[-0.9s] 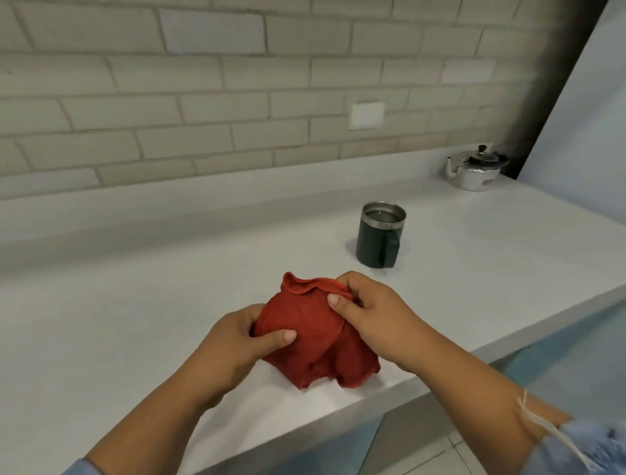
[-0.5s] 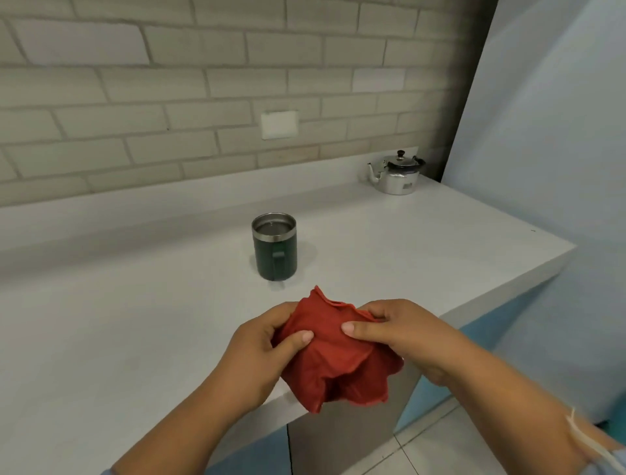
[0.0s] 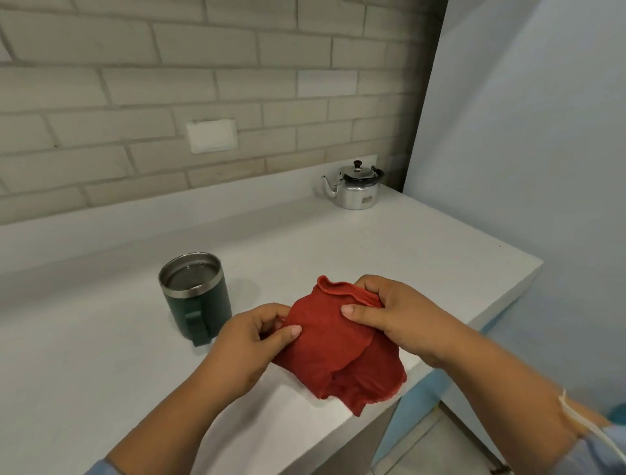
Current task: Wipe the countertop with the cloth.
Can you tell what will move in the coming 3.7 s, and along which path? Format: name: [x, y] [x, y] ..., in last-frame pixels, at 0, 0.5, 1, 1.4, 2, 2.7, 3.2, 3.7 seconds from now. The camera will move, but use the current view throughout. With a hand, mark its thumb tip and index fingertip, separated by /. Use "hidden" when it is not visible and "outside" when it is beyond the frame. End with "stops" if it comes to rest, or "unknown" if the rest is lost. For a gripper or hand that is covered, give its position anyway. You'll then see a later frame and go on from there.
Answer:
red cloth: [339, 345] [428, 267] [462, 261] [485, 252] [487, 254] [487, 250] [486, 255] [515, 237]
left hand: [298, 326]/[307, 318] [315, 282]/[323, 279] [369, 246]/[375, 244] [397, 244]/[404, 242] [396, 245]/[404, 243] [395, 246]/[404, 244] [393, 255]/[399, 253] [366, 293]/[374, 287]
right hand: [338, 306]/[346, 309] [418, 232]/[419, 236] [462, 238]/[462, 238] [478, 223]/[475, 225] [472, 249]/[460, 248] [468, 243]/[449, 232] [464, 246]/[449, 233] [441, 227]/[434, 210]

